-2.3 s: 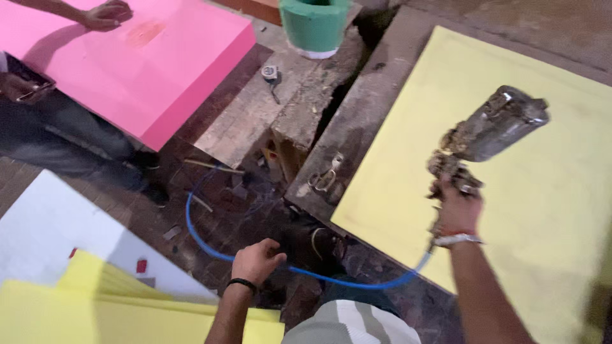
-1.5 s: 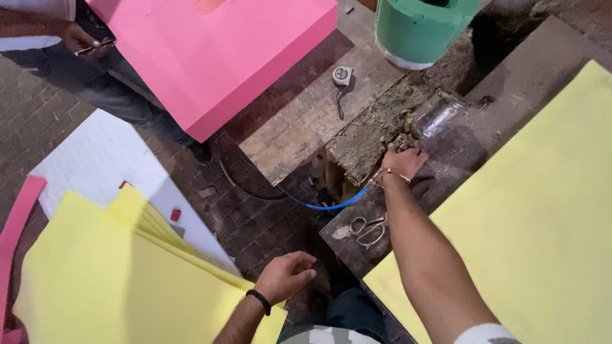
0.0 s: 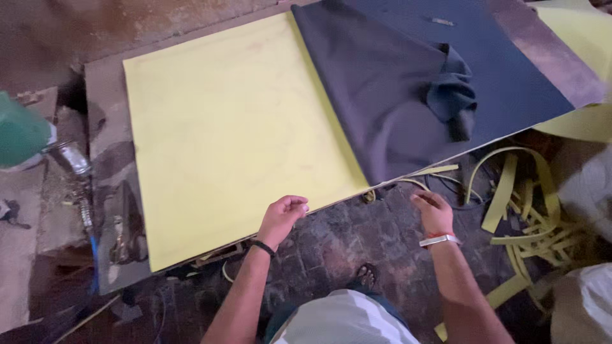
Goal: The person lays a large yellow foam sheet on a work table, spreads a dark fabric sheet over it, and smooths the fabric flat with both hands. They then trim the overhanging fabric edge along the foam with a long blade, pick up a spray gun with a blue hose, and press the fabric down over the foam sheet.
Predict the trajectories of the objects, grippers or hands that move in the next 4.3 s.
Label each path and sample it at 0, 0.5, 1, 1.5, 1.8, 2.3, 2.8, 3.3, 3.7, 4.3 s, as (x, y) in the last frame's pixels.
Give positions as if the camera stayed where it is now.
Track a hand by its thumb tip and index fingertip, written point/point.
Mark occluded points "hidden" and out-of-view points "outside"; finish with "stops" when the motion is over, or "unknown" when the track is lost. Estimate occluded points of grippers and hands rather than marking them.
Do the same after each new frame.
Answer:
dark navy fabric sheet: (421, 81) (421, 81) (421, 81) (415, 60) (423, 49) (408, 48) (390, 61) (380, 55) (375, 68) (323, 67)
left hand: (303, 208)/(305, 204) (341, 166)/(341, 165) (368, 139)/(369, 139) (419, 117)/(396, 98) (406, 93)/(412, 74) (447, 105)/(445, 82) (405, 117)/(394, 86) (307, 159)/(300, 147) (292, 188)/(283, 188) (101, 235)/(89, 227)
right hand: (412, 196)/(414, 191) (404, 157)/(408, 149) (410, 135)/(414, 128) (401, 110)/(392, 114) (401, 71)/(396, 82) (345, 39)/(360, 47) (334, 47)/(336, 57) (371, 35)/(357, 44) (370, 22)/(358, 31) outside

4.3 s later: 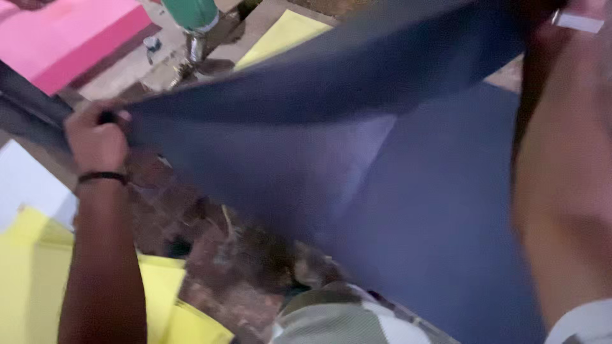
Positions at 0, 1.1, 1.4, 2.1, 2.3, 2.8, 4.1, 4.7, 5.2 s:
dark navy fabric sheet: (368, 153) (351, 150) (350, 169) (359, 193) (357, 198) (391, 227) (379, 198) (370, 184) (386, 192)
left hand: (119, 119)/(118, 109) (164, 133)/(164, 133) (199, 168)/(194, 170) (230, 180)/(236, 167) (272, 184)/(285, 166) (291, 187)/(303, 167) (321, 80)/(314, 76) (320, 65)/(319, 49) (320, 59)/(324, 41)
right hand: outside (407, 79)/(408, 84) (367, 72)/(373, 77) unknown

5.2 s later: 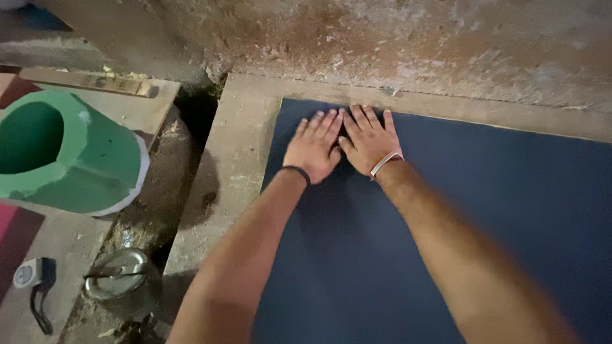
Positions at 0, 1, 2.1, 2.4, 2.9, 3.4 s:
left hand: (336, 144)/(331, 111) (459, 177)/(455, 141) (454, 180)/(449, 148) (467, 265)/(472, 233) outside outside
right hand: (341, 142)/(344, 111) (464, 164)/(489, 133) (527, 211)/(551, 176) (475, 264)/(484, 227) outside outside

